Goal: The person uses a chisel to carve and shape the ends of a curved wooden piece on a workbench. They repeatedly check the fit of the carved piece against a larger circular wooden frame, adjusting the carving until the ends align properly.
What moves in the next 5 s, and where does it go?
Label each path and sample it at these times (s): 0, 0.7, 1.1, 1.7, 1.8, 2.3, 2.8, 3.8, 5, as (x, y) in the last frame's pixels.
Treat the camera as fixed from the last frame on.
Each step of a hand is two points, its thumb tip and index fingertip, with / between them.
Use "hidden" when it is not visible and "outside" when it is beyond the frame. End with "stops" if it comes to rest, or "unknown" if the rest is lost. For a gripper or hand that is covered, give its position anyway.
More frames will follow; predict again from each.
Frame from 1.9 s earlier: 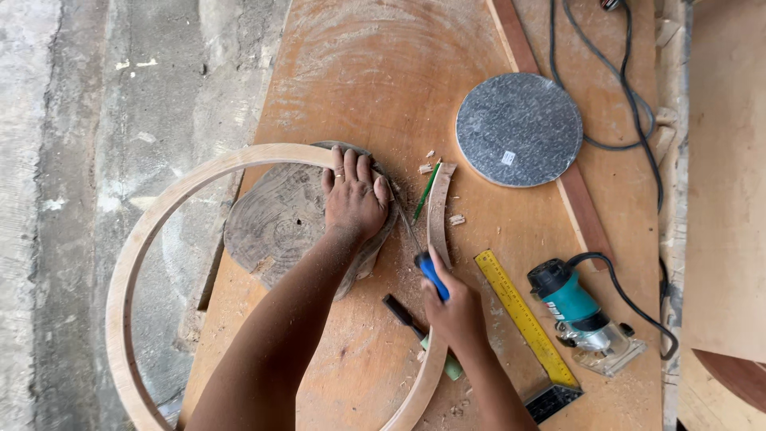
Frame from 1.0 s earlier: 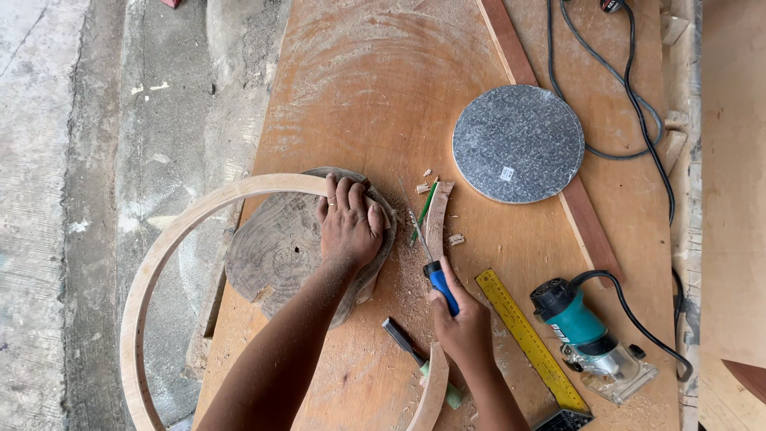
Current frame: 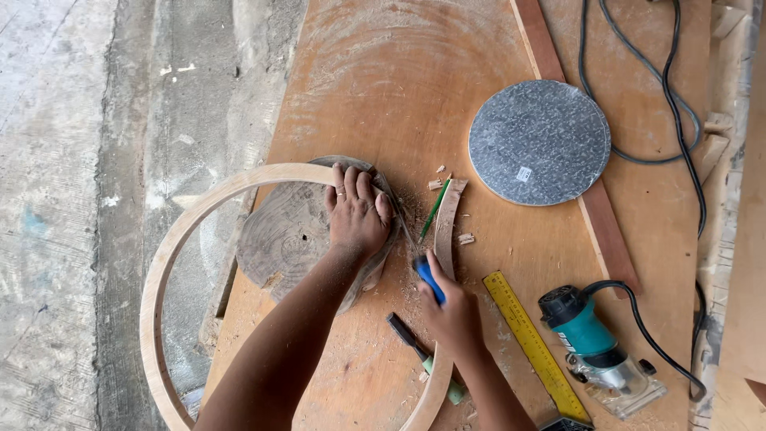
large open wooden ring: (154, 287) (163, 284) (154, 285) (156, 296) (155, 304) (130, 346) (150, 368) (74, 412) hidden
blue-handled hand saw: (420, 262) (423, 268) (434, 295) (459, 295) (474, 277) (463, 248) stops
left hand: (383, 200)/(367, 182) (379, 196)/(362, 176) (380, 195)/(362, 174) (368, 188)/(367, 175) (367, 188)/(368, 174) (351, 208)/(350, 178) (195, 430)/outside (117, 430)/outside outside
right hand: (426, 294)/(431, 258) (426, 292)/(432, 258) (442, 314)/(447, 277) (460, 320)/(468, 289) (476, 304)/(485, 282) (377, 255)/(371, 223) (395, 226)/(383, 212) (356, 202)/(365, 218) (369, 245)/(370, 246)

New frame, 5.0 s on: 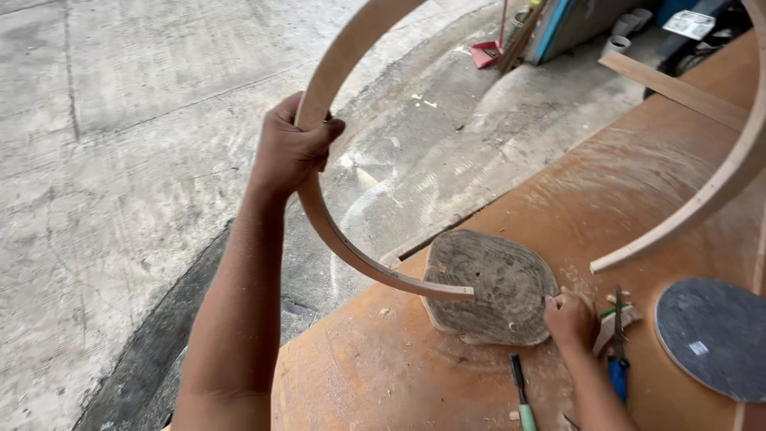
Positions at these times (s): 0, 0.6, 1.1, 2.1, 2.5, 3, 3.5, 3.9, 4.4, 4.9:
large open wooden ring: (389, 10) (405, 52) (627, 104) (501, 91) (468, 97) (452, 101) (572, 158) (560, 183) (369, 107) (560, 128)
left hand: (342, 126)/(325, 122) (373, 137)/(360, 140) (424, 137)/(393, 134) (427, 126)/(394, 123) (430, 135)/(411, 98) (433, 254)/(411, 242) (436, 262)/(423, 253) (438, 263)/(425, 258) stops
right hand: (554, 296)/(552, 297) (614, 287)/(624, 276) (562, 295)/(571, 296) (560, 298)/(569, 298) (562, 299)/(570, 300) (561, 291)/(575, 299) stops

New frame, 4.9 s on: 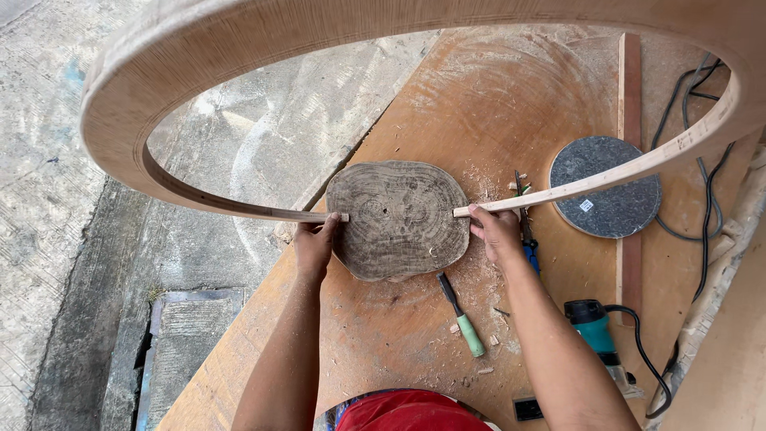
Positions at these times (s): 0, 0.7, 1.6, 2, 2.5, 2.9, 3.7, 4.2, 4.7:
large open wooden ring: (419, 12) (251, 0) outside outside (733, 182) (732, 235) (746, 253) outside outside
gray-brown tree trunk slab: (397, 220) (397, 220) (398, 221) (402, 225) (391, 228) (423, 232) stops
left hand: (338, 216)/(323, 216) (337, 213)/(319, 211) (370, 209)/(363, 153) (393, 215)/(358, 168) (393, 279)/(356, 277) (360, 246)/(348, 243) (370, 178)/(359, 176) (370, 183)/(356, 176) (371, 185)/(358, 178)
right hand: (467, 206)/(482, 203) (468, 205)/(479, 205) (614, 214)/(597, 235) (624, 238)/(606, 254) (577, 226)/(562, 243) (600, 248)/(584, 265) (601, 258)/(588, 269) (583, 259)/(587, 254) (540, 252)/(544, 253)

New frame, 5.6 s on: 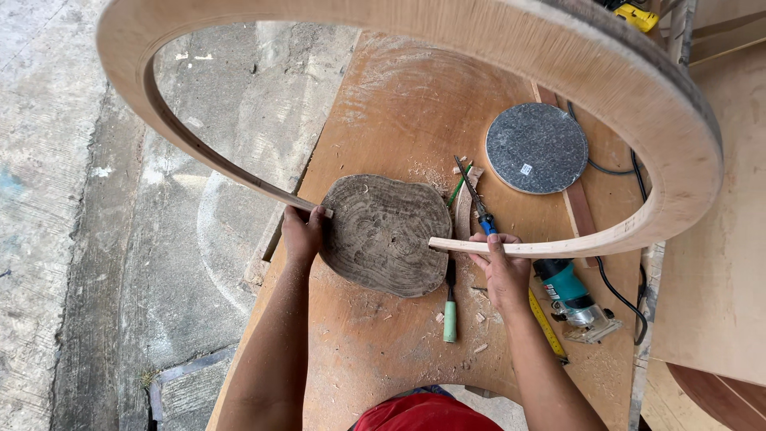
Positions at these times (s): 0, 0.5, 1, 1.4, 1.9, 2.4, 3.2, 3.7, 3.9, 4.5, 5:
large open wooden ring: (479, 26) (475, 43) (467, 59) (443, 90) (439, 100) (450, 83) (443, 90) (440, 121) (463, 40) (463, 40) (457, 99)
right hand: (494, 234)/(495, 236) (499, 237)/(502, 240) (498, 240)/(504, 242) (494, 246)/(504, 246) (489, 245)/(501, 246) (487, 245)/(498, 247) (452, 243)/(463, 244) (449, 246)/(458, 245) (442, 242)/(452, 243) stops

